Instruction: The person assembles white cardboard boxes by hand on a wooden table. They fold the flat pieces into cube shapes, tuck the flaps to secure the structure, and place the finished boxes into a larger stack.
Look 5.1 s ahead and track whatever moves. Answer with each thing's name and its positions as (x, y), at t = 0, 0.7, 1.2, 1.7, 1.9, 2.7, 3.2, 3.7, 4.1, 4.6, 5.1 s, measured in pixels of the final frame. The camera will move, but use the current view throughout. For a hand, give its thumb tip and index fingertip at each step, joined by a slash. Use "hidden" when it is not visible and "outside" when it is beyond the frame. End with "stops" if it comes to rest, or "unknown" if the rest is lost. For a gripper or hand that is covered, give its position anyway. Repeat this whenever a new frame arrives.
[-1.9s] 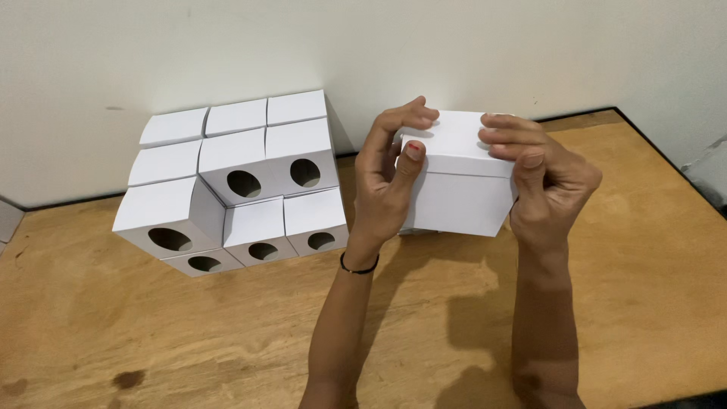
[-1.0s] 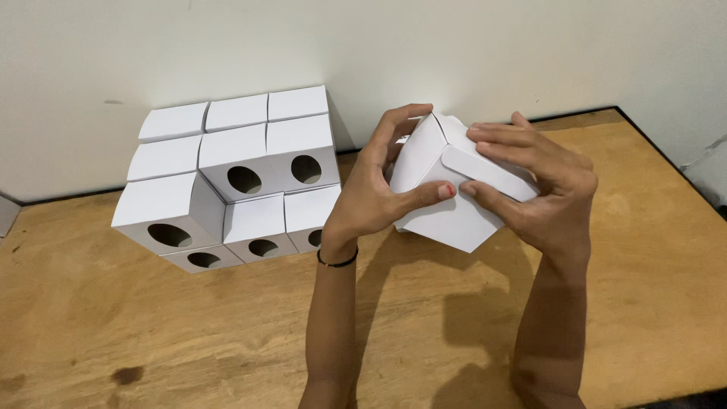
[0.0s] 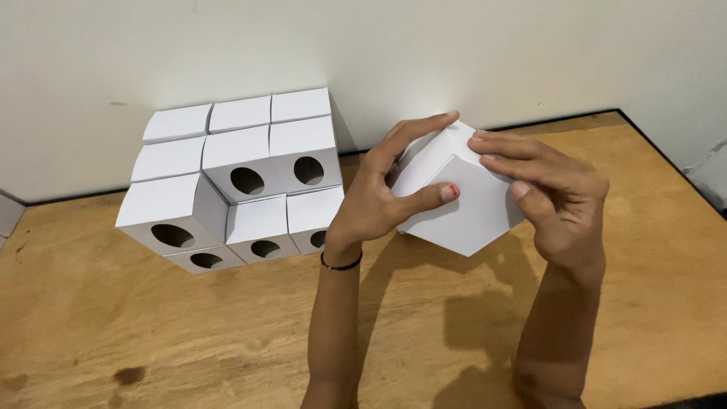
white cardboard box with oval hole: (463, 191) hidden (488, 114) (405, 166) (347, 178) (196, 197) (214, 196) (204, 200) (183, 206) (180, 211) (167, 219)
left hand: (455, 188)/(451, 120) (421, 158)/(418, 102) (480, 193)/(417, 79) (420, 174)/(412, 104) (367, 146)/(379, 105) (275, 182)/(275, 148) (258, 190)/(257, 170) (246, 195)/(243, 176) (225, 203)/(221, 184) (222, 209)/(216, 191) (212, 221)/(164, 161)
right hand: (512, 179)/(486, 162) (525, 176)/(530, 112) (494, 150)/(583, 83) (530, 140)/(546, 76) (495, 149)/(518, 102) (334, 182)/(329, 137) (311, 187)/(307, 159) (300, 190)/(294, 163) (281, 196)/(275, 170) (274, 201)/(265, 174) (278, 201)/(269, 174)

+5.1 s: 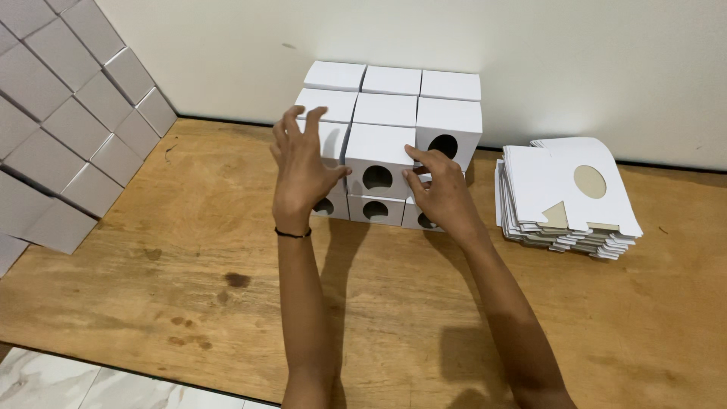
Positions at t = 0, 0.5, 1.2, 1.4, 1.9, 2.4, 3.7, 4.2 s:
white cardboard box with oval hole: (379, 161) (379, 162) (378, 163) (377, 162) (424, 161) stops
white die-cut cardboard box blank: (571, 186) (571, 186) (571, 186) (571, 186) (571, 186) (571, 186) (615, 121) outside
left hand: (345, 176)/(325, 111) (327, 182)/(308, 125) (318, 175)/(306, 132) (317, 173)/(299, 124) (387, 135)/(384, 106) (504, 159)/(506, 146) (517, 124)/(511, 110) (580, 132)/(554, 120)
right hand: (407, 175)/(407, 148) (406, 174)/(404, 149) (405, 179)/(401, 153) (403, 181)/(405, 148) (446, 176)/(454, 144) (517, 172)/(525, 144) (644, 142)/(632, 141) (651, 164)/(696, 132)

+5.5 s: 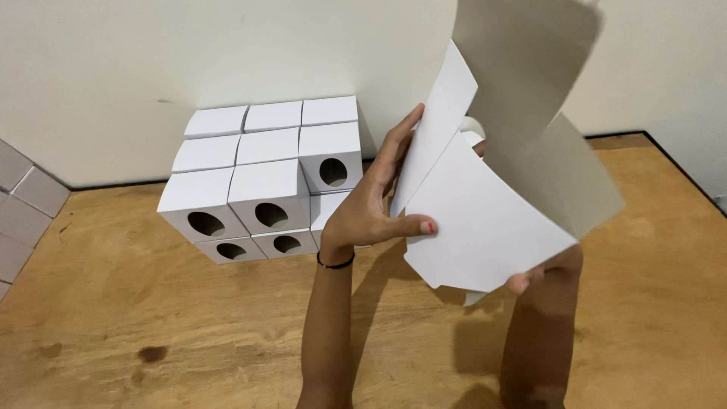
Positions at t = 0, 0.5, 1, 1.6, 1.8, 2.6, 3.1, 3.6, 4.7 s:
white die-cut cardboard box blank: (500, 170) (462, 138) (456, 147) (453, 153) (442, 148) (448, 117) (447, 102) (438, 121) (394, 160)
left hand: (436, 226)/(418, 109) (383, 156)/(398, 183) (369, 148)/(383, 174) (363, 139)/(360, 176) (353, 134)/(355, 172) (371, 148)/(359, 183) (372, 151)/(360, 186) (403, 149)/(350, 94) (388, 125)/(425, 127)
right hand: (487, 253)/(479, 141) (460, 177)/(499, 146) (454, 173)/(494, 160) (564, 129)/(551, 175) (551, 132)/(524, 142) (567, 127)/(550, 170) (570, 125)/(553, 170) (539, 144)/(511, 173) (439, 244)/(454, 137)

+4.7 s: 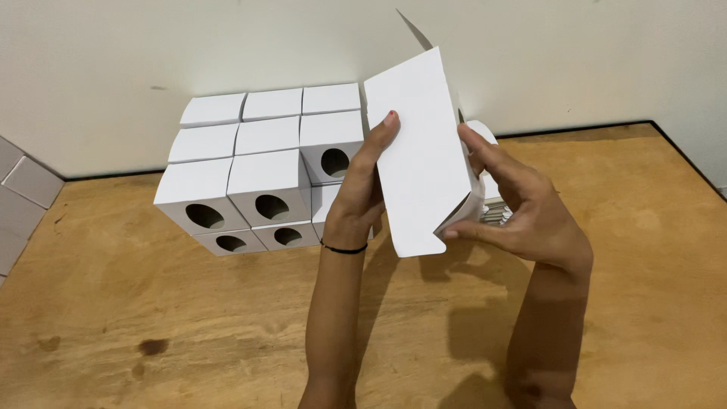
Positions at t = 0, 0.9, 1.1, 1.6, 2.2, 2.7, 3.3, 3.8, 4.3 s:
white die-cut cardboard box blank: (426, 153) (513, 98) (511, 92) (521, 121) (502, 105) (486, 96) (486, 84) (490, 97) (497, 92)
left hand: (396, 114)/(433, 117) (436, 180)/(445, 108) (435, 153)/(437, 105) (460, 165)/(392, 96) (442, 159)/(391, 96) (431, 146)/(389, 102) (429, 138)/(387, 104) (427, 148)/(370, 102) (447, 157)/(389, 113)
right hand: (447, 238)/(464, 127) (559, 122)/(569, 87) (558, 118)/(559, 97) (557, 141)/(563, 146) (525, 182)/(522, 183) (512, 147)/(498, 153) (507, 141)/(476, 137) (524, 159)/(510, 164) (491, 145)/(477, 146)

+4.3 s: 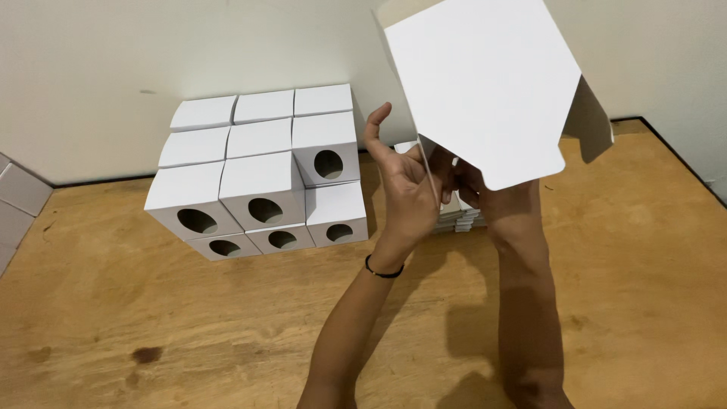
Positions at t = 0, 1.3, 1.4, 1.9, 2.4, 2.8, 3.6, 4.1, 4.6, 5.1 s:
white die-cut cardboard box blank: (488, 89) (459, 102) (463, 106) (485, 148) (476, 169) (481, 160) (478, 152) (477, 141) (468, 130) (455, 127)
left hand: (440, 154)/(382, 112) (415, 152)/(399, 103) (447, 158)/(395, 99) (480, 210)/(437, 110) (482, 233)/(459, 136) (483, 224)/(475, 148) (467, 203)/(470, 139) (458, 193)/(456, 133) (454, 186)/(441, 127) (452, 192)/(416, 120)
right hand: (483, 142)/(470, 142) (440, 173)/(463, 203) (448, 173)/(468, 195) (542, 123)/(555, 95) (512, 139)/(537, 120) (502, 139)/(524, 109) (531, 121)/(540, 110) (519, 132)/(530, 160) (522, 133)/(513, 143) (524, 136)/(522, 127)

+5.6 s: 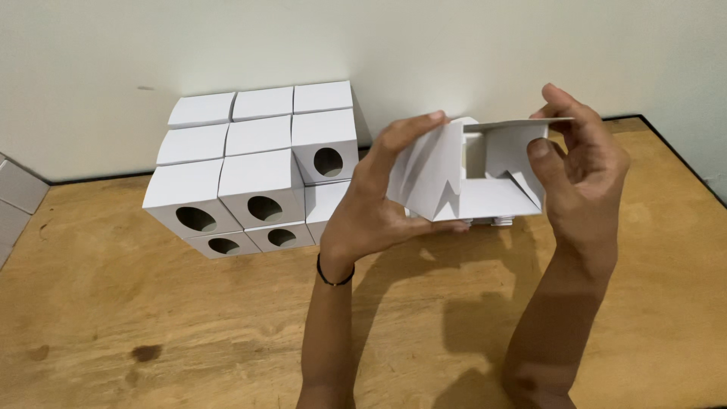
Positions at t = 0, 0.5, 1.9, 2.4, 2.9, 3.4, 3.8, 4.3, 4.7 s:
white die-cut cardboard box blank: (475, 168) (499, 165) (489, 150) (506, 143) (479, 182) (482, 179) (486, 168) (474, 146) (472, 154)
left hand: (465, 234)/(435, 118) (460, 172)/(482, 156) (430, 144)/(431, 113) (438, 144)/(443, 123) (456, 239)/(451, 109) (469, 232)/(457, 137) (481, 219)/(461, 135) (467, 196)/(444, 124) (468, 205)/(443, 121)
right hand: (534, 138)/(547, 94) (563, 132)/(550, 155) (526, 144)/(521, 149) (560, 140)/(553, 141) (539, 140)/(525, 140) (511, 166)/(527, 116) (523, 153)/(546, 89) (487, 203)/(463, 170) (488, 203)/(472, 166)

